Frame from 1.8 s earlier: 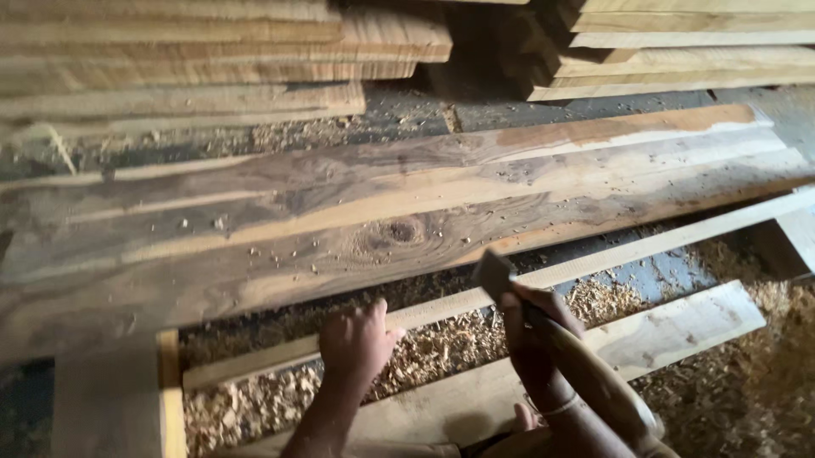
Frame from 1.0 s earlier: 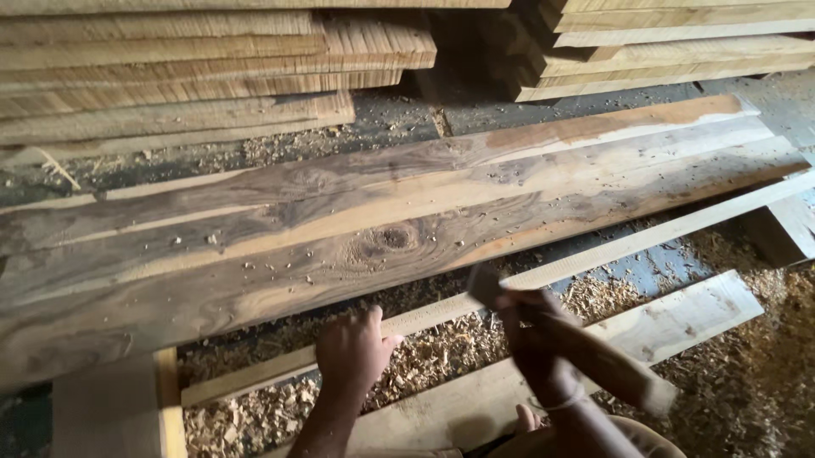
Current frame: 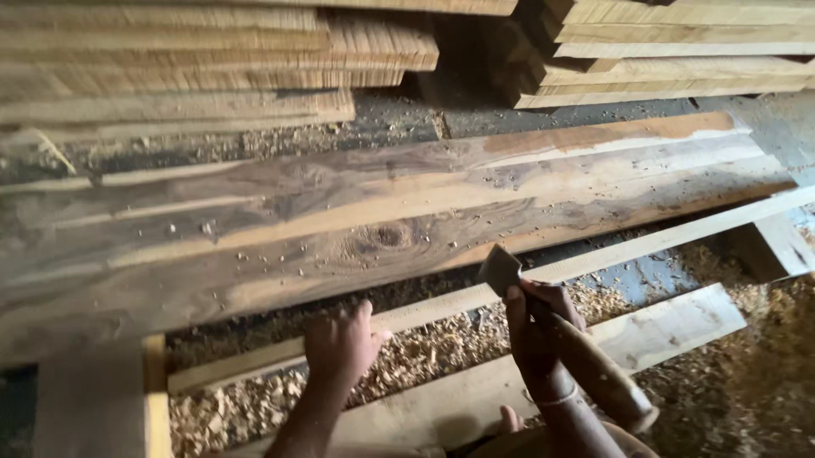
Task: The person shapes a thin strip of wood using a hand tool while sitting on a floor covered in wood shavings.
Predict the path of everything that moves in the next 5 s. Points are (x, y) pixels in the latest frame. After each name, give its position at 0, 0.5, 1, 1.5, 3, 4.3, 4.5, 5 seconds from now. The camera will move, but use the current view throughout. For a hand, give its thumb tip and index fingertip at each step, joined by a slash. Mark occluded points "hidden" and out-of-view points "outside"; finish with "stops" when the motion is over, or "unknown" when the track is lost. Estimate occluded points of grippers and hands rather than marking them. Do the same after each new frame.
wide chisel with wooden handle: (563, 336) (536, 332) (538, 329) (518, 324) (514, 333) (506, 368) (457, 376) (483, 362)
long thin pale wood strip: (545, 275) (540, 270) (540, 274) (529, 276) (426, 307) (393, 325) (380, 323) (380, 319)
left hand: (386, 338)/(360, 316) (389, 332)/(368, 308) (393, 342)/(367, 322) (386, 332)/(368, 308) (372, 307)/(369, 317) (345, 354)/(319, 319) (337, 349)/(308, 339) (336, 337)/(306, 344)
right hand: (505, 292)/(512, 287) (481, 287)/(483, 282) (507, 284)/(513, 278) (488, 291)/(496, 282) (486, 290)/(489, 285) (444, 329)/(457, 315) (411, 338)/(423, 332) (427, 326)/(435, 317)

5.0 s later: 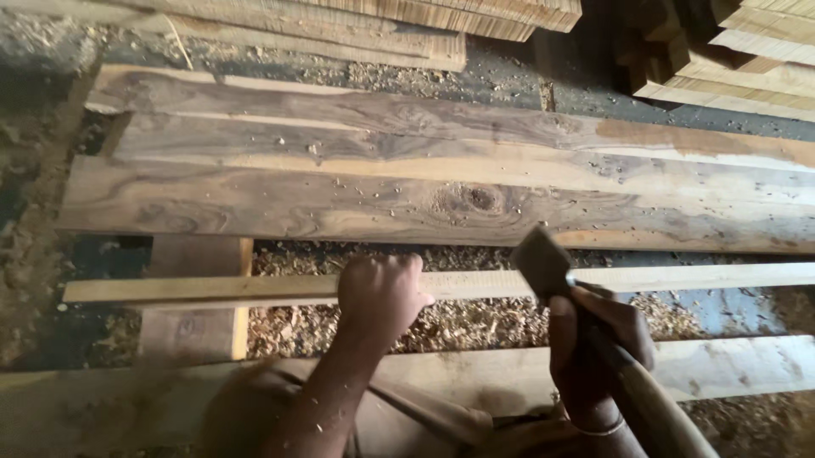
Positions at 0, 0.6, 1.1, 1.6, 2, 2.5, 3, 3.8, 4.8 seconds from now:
wide chisel with wooden handle: (611, 356) (602, 366) (602, 367) (591, 364) (551, 370) (581, 368) (591, 352) (562, 354) (564, 386)
long thin pale wood strip: (478, 285) (475, 285) (481, 290) (479, 295) (461, 292) (474, 286) (482, 281) (589, 292) (645, 303)
left hand: (427, 290)/(400, 288) (425, 303)/(404, 275) (423, 299)/(404, 291) (430, 310)/(410, 283) (429, 303)/(407, 276) (430, 304)/(414, 275) (430, 294)/(415, 272) (421, 306)/(397, 272) (458, 337)/(478, 264)
right hand: (552, 304)/(564, 298) (562, 322)/(579, 317) (550, 322)/(563, 314) (532, 311)/(540, 303) (527, 331)/(545, 316) (555, 330)/(576, 327) (550, 305)/(567, 299) (536, 302)/(545, 311) (541, 338)/(547, 350)

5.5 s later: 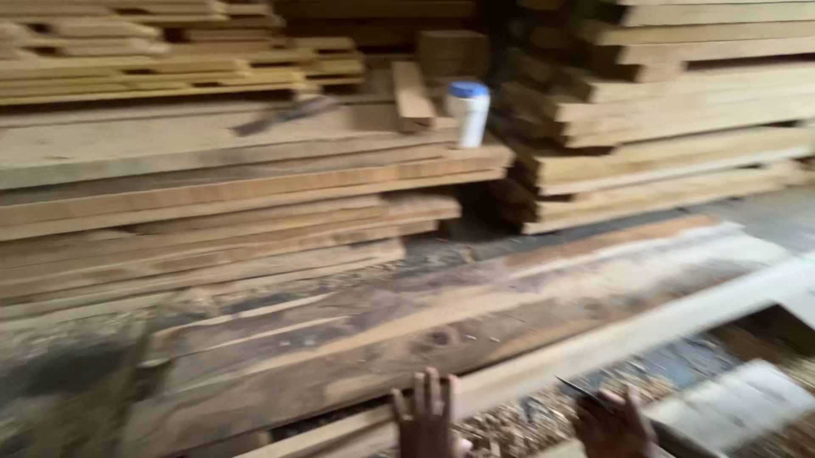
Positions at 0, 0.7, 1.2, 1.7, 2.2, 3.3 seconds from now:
wide chisel with wooden handle: (630, 420) (644, 429) (655, 437) (673, 443) (648, 446) (602, 435)
long thin pale wood strip: (522, 373) hidden hidden (664, 338) (627, 347) (503, 380)

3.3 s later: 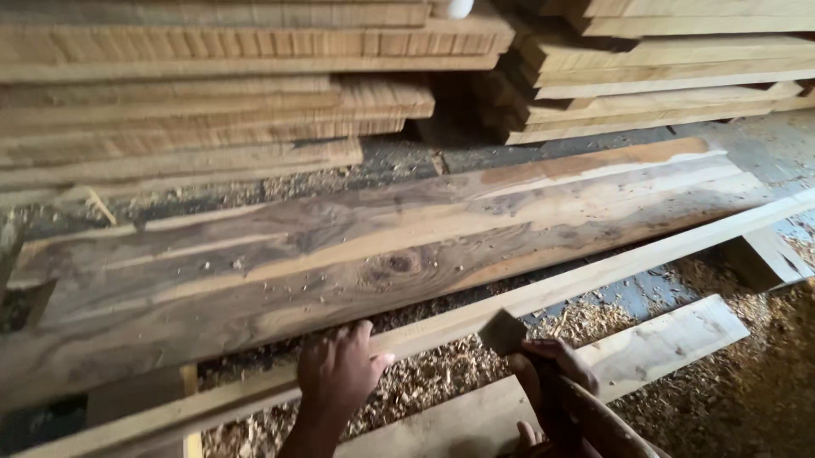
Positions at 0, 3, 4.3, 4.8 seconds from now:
wide chisel with wooden handle: (568, 394) hidden (527, 344) (536, 339)
long thin pale wood strip: (461, 322) outside (426, 323) (428, 323)
left hand: (390, 365)/(361, 321) (591, 265)/(566, 233) (390, 343)/(370, 348) (396, 350)/(374, 348)

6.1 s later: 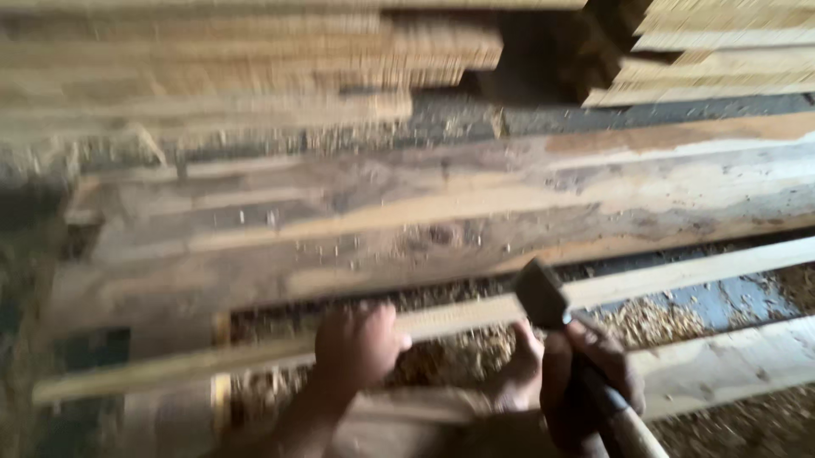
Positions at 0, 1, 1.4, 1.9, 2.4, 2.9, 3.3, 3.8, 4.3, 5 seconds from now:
wide chisel with wooden handle: (591, 379) (593, 378) (579, 372) (601, 375) (605, 372) (611, 371) (597, 359) (606, 362) (616, 348) (592, 363)
long thin pale wood strip: (452, 318) (450, 316) (448, 320) (450, 326) (449, 324) (450, 322) (447, 324) (451, 327) (452, 320) (417, 333)
right hand: (523, 341)/(528, 324) (550, 333)/(559, 318) (522, 324)/(527, 313) (534, 325)/(540, 318) (545, 320)/(554, 310) (547, 320)/(560, 313) (573, 320)/(580, 311) (559, 324)/(567, 315) (572, 315)/(579, 305) (553, 324)/(556, 313)

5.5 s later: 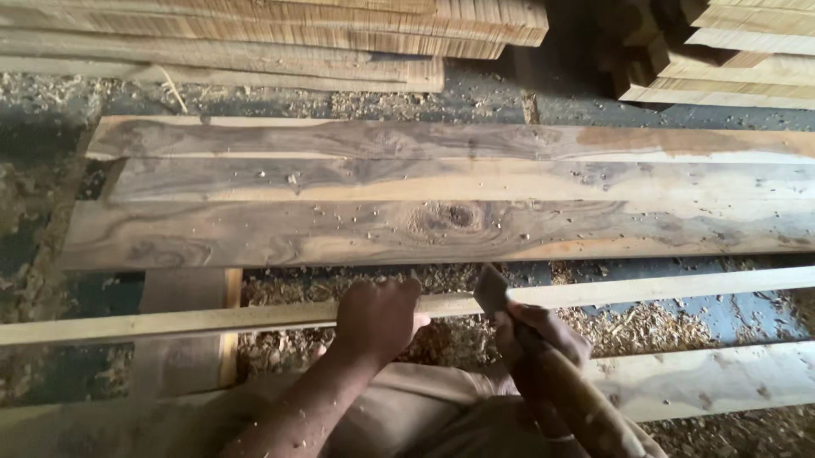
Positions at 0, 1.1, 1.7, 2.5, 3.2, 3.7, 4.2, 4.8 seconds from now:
wide chisel with wooden handle: (555, 364) (590, 372) (576, 376) (598, 375) (596, 389) (612, 358) (619, 371) (627, 352)
long thin pale wood strip: (436, 305) (446, 314) (446, 316) (451, 313) (449, 319) (448, 307) (451, 309) (455, 299)
left hand: (420, 314)/(409, 293) (424, 317)/(415, 281) (425, 322)/(408, 312) (430, 322)/(410, 298) (432, 326)/(408, 314) (426, 325)/(405, 316) (419, 313)/(406, 303) (431, 321)/(406, 310)
right hand: (510, 319)/(519, 306) (543, 327)/(557, 308) (553, 346)/(571, 319) (542, 313)/(552, 298) (554, 329)/(565, 317) (572, 324)/(582, 317) (561, 316)/(571, 308) (573, 313)/(579, 303)

